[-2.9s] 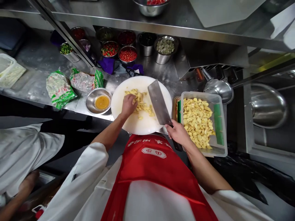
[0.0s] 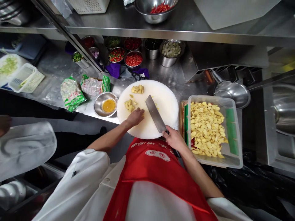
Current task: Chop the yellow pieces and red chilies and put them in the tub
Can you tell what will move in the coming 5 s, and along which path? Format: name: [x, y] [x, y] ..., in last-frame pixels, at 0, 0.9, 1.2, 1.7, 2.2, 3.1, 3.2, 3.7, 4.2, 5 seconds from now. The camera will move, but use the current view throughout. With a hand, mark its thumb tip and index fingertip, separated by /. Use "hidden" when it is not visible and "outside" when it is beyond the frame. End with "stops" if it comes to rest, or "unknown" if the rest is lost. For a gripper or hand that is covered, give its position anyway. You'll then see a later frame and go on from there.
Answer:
cleaver with black handle: [156, 115] [153, 117] [151, 117] [152, 117] [152, 117] [150, 117] [147, 115] [148, 114] [147, 115] [144, 112]
small yellow ginger chunk: [140, 112] [140, 116] [139, 116] [140, 117] [143, 115] [144, 117] stops
left hand: [142, 117]/[143, 113] [139, 108]/[140, 105] [140, 114]/[139, 114] [139, 119]/[140, 115] [142, 116]/[143, 114] stops
right hand: [163, 131]/[161, 131] [160, 135]/[158, 134] [160, 139]/[157, 132] [160, 139]/[159, 131] [160, 139]/[158, 130] [160, 139]/[159, 136] [158, 136]/[157, 134] [156, 133]/[156, 132] [159, 135]/[158, 134] [155, 131]/[156, 131]

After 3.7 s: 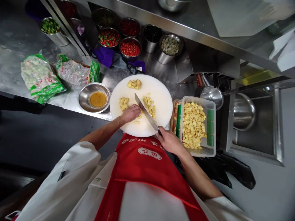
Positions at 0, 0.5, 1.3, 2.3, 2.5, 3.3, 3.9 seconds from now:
left hand: [142, 112]/[142, 113] [140, 113]/[141, 114] [140, 113]/[140, 113] [137, 113]/[137, 113] [138, 114]/[138, 115] [140, 119]/[140, 119] [139, 119]/[140, 119]

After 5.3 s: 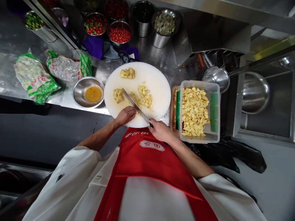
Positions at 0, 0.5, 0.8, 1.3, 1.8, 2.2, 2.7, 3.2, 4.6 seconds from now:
cleaver with black handle: [136, 106] [135, 105] [140, 99] [157, 89] [143, 99] [144, 110] [144, 122] [156, 95] [167, 121]
pile of chopped yellow ginger: [144, 97] [144, 97] [146, 96] [143, 90] [153, 103] [147, 98] [145, 98] [145, 98] [149, 102]
left hand: [136, 114]/[137, 114] [135, 114]/[136, 114] [137, 112]/[138, 112] [148, 101]/[145, 92] [154, 107]/[157, 92] [151, 89]/[150, 82] [134, 86]/[133, 81] [123, 92]/[123, 91] [150, 106]/[152, 98]
right hand: [149, 127]/[149, 126] [147, 126]/[147, 126] [151, 121]/[150, 121] [158, 119]/[158, 115] [157, 125]/[147, 114] [161, 131]/[149, 123] [173, 145]/[159, 135] [175, 124]/[166, 112] [161, 145]/[164, 141]

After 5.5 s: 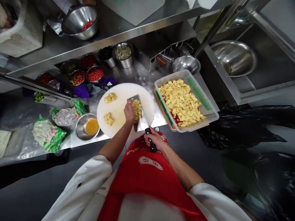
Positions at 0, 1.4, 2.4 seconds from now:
cleaver with black handle: [139, 113] [224, 111] [131, 113]
pile of chopped yellow ginger: [137, 110] [188, 92] hidden
knobby yellow ginger piece: [109, 119] [109, 119] [118, 116]
left hand: [129, 103]/[132, 100] [185, 68]/[183, 71] [119, 118]/[119, 116]
right hand: [144, 136]/[146, 130] [232, 146]/[232, 142] [145, 130]/[143, 125]

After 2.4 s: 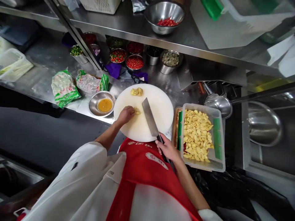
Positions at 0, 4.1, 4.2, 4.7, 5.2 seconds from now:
cleaver with black handle: [150, 117] [135, 114] [133, 112] [133, 116] [133, 115]
left hand: [135, 113]/[135, 112] [134, 117]/[135, 117] [133, 117]/[135, 117] [133, 118]/[134, 117] [131, 118]/[133, 118]
right hand: [156, 141]/[154, 133] [146, 127]/[144, 127] [146, 128]/[144, 128] [146, 130]/[145, 129] [146, 130]/[144, 130]

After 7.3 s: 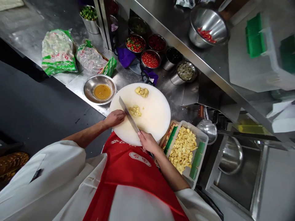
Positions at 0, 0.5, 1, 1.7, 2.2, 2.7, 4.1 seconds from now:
cleaver with black handle: [129, 115] [147, 125] [133, 122] [140, 119] [138, 121] [136, 121] [134, 121]
large yellow ginger piece: [142, 92] [143, 92] [146, 82] [129, 112] [129, 113] hidden [129, 114]
left hand: [124, 117]/[126, 118] [139, 90]/[140, 89] [146, 86]/[147, 79] [129, 111]/[124, 113] [127, 118]/[131, 118] unknown
right hand: [139, 133]/[137, 138] [153, 155]/[150, 142] [142, 148]/[137, 138] [144, 148]/[143, 133] [145, 146]/[143, 139] [143, 141]/[141, 135] [142, 140]/[139, 136]

